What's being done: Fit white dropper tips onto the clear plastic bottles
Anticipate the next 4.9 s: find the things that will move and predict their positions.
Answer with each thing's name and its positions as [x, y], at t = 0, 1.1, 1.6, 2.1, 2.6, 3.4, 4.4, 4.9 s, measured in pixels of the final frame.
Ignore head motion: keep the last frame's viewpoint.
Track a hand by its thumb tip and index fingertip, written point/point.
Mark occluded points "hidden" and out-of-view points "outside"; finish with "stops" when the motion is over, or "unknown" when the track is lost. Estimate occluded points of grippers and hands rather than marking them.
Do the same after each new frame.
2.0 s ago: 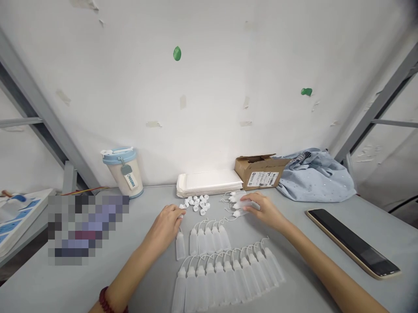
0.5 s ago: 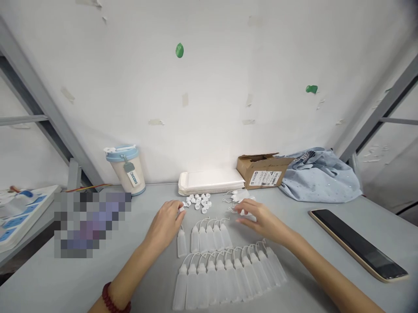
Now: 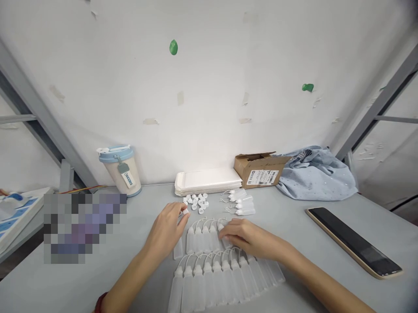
clear plastic bottle: [223, 233] [220, 236] [225, 232] [225, 230] [226, 229] [226, 232] [239, 186] [240, 190]
white dropper tip: [185, 211] [210, 228] [213, 230] [215, 230] [215, 232] [217, 235] [231, 185] [233, 191]
white dropper tip: hidden hidden hidden hidden hidden hidden [184, 204] [176, 215]
left hand: [186, 212]/[188, 212] [213, 229]/[215, 232] [216, 233]/[218, 232] [217, 231]/[217, 239] [217, 226]/[215, 251] [218, 233]/[213, 260] [181, 210]/[185, 206] [177, 214]/[183, 214]
right hand: [228, 236]/[221, 242] [228, 245]/[220, 250] [229, 225]/[226, 230] [231, 223]/[227, 228] [228, 228]/[227, 228] [226, 228]/[222, 234] [243, 189]/[238, 184] [237, 203]/[229, 200]

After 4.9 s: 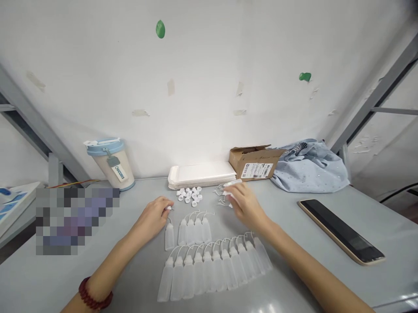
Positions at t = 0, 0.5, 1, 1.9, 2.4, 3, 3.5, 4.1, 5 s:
clear plastic bottle: [206, 229] [208, 228] [209, 215] [210, 225] [210, 221] [213, 226] [213, 223] [211, 223] [214, 225]
white dropper tip: [169, 208] [182, 211] [195, 212] [203, 223] [201, 219] [205, 224] stops
left hand: [170, 207]/[176, 207] [184, 212]/[186, 213] [196, 209]/[196, 207] [204, 218]/[199, 217] [202, 213]/[200, 224] [206, 217]/[210, 233] [207, 227]/[206, 244] [207, 225]/[209, 240] [208, 225]/[208, 239]
right hand: [229, 195]/[222, 193] [208, 233]/[210, 239] [211, 227]/[204, 226] [219, 223]/[216, 236] [218, 216]/[216, 229] [217, 217]/[215, 226] [216, 214]/[215, 227] [215, 226]/[207, 222] [213, 220]/[218, 236]

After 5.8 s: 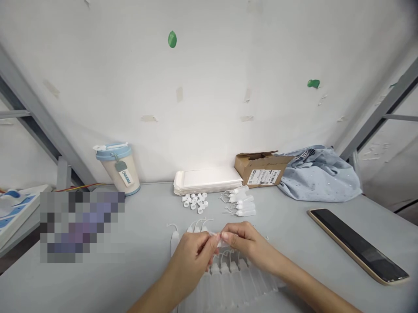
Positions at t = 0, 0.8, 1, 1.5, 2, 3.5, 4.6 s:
clear plastic bottle: [222, 239] [245, 198] stops
clear plastic bottle: hidden [205, 238] [205, 238] [205, 238] [206, 240] [220, 247] [221, 255]
white dropper tip: [215, 237] [235, 198] [237, 200] [238, 202] hidden hidden hidden
white dropper tip: hidden hidden [201, 206] [198, 210] [182, 216] [205, 243] [210, 252]
left hand: [219, 233]/[212, 259] [197, 211]/[206, 214] [197, 212]/[204, 214] [200, 211]/[199, 217] [187, 215]/[181, 223] [206, 246]/[205, 241] [210, 257]/[209, 254]
right hand: [221, 232]/[222, 251] [245, 199]/[239, 197] [245, 201]/[240, 199] [242, 205]/[235, 203] [218, 253]/[206, 244] [222, 251]/[214, 258] [220, 245]/[223, 250]

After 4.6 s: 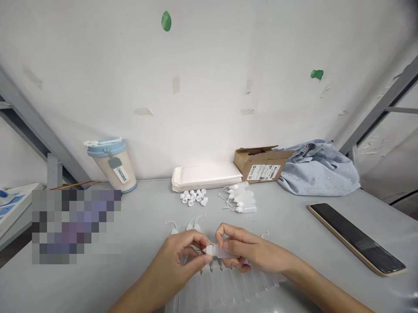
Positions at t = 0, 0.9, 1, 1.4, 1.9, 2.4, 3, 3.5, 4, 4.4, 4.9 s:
clear plastic bottle: [221, 251] [221, 247] [221, 247] [221, 250] [217, 239] [218, 239] [218, 239] [217, 238] [218, 242] [217, 243] [216, 248]
white dropper tip: [210, 250] [211, 245] [211, 244] [211, 248] [205, 242] [204, 241] [205, 243] [206, 243] [206, 246] [206, 246] [206, 251]
left hand: [210, 255]/[209, 252] [211, 241]/[214, 259] [210, 239]/[210, 267] [214, 247]/[215, 262] [206, 235]/[205, 263] [209, 241]/[197, 269] [208, 240]/[202, 270] [207, 240]/[208, 264] [208, 248]/[201, 276] [205, 251]/[209, 255] [208, 253]/[193, 282]
right hand: [220, 242]/[223, 247] [221, 239]/[225, 246] [221, 239]/[224, 247] [219, 239]/[221, 245] [218, 242]/[209, 240] [217, 239]/[212, 245] [220, 236]/[214, 246] [219, 233]/[213, 241] [218, 235]/[220, 250] [217, 231]/[232, 250] [214, 238]/[231, 256]

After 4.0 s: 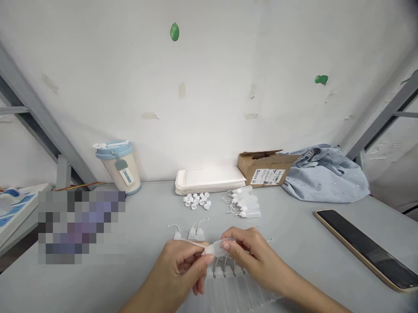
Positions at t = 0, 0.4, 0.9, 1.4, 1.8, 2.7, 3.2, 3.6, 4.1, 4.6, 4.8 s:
clear plastic bottle: [221, 247] [220, 248] [220, 254] [234, 211] [249, 181] hidden hidden hidden hidden hidden hidden
clear plastic bottle: hidden hidden hidden [280, 272] [280, 272] [280, 272] [280, 272] [284, 265] [248, 212] [228, 229] [229, 230]
white dropper tip: [210, 250] [209, 251] [210, 256] [226, 212] [241, 182] hidden hidden hidden hidden hidden hidden
white dropper tip: hidden hidden hidden hidden hidden [210, 203] [212, 215] [201, 217] [206, 222] [212, 227] [214, 226]
left hand: [212, 253]/[204, 282] [208, 256]/[212, 260] [211, 258]/[196, 288] [195, 237]/[203, 247] [190, 222]/[193, 235] [210, 203]/[211, 207] [212, 216]/[212, 218] [201, 221]/[201, 219] [205, 226]/[207, 224] [211, 227]/[215, 226] [212, 227]/[217, 224]
right hand: [221, 240]/[223, 255] [220, 236]/[236, 256] [217, 243]/[235, 262] [240, 206]/[243, 220] [252, 182]/[246, 176] [249, 200]/[241, 201] [268, 234]/[281, 249] [286, 261]/[303, 272] [247, 209]/[251, 216] [227, 236]/[227, 240] [229, 237]/[226, 240]

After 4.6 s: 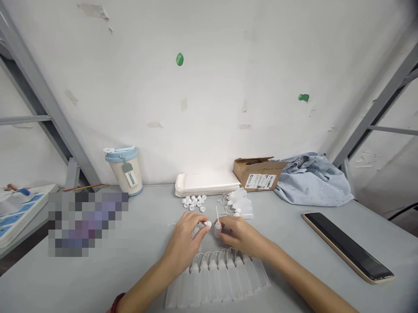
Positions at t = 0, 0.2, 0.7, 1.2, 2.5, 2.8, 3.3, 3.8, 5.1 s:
clear plastic bottle: [223, 228] [223, 228] [218, 228] [221, 229] [223, 227] [223, 225] [219, 229] [223, 223] [235, 184]
white dropper tip: [208, 224] [210, 223] [210, 226] [212, 229] [213, 230] [214, 228] [212, 231] [214, 227] [228, 186]
left hand: [207, 224]/[211, 224] [208, 224]/[213, 221] [208, 227]/[211, 225] [211, 232]/[213, 232] [213, 231]/[213, 247] [215, 224]/[216, 246] [215, 232]/[209, 248] [220, 227]/[211, 248] [198, 210]/[203, 206]
right hand: [222, 233]/[222, 237] [223, 234]/[221, 236] [221, 236]/[208, 220] [221, 227]/[215, 234] [224, 222]/[223, 231] [226, 222]/[222, 228] [224, 218]/[229, 235] [226, 217]/[225, 227] [238, 183]/[232, 182]

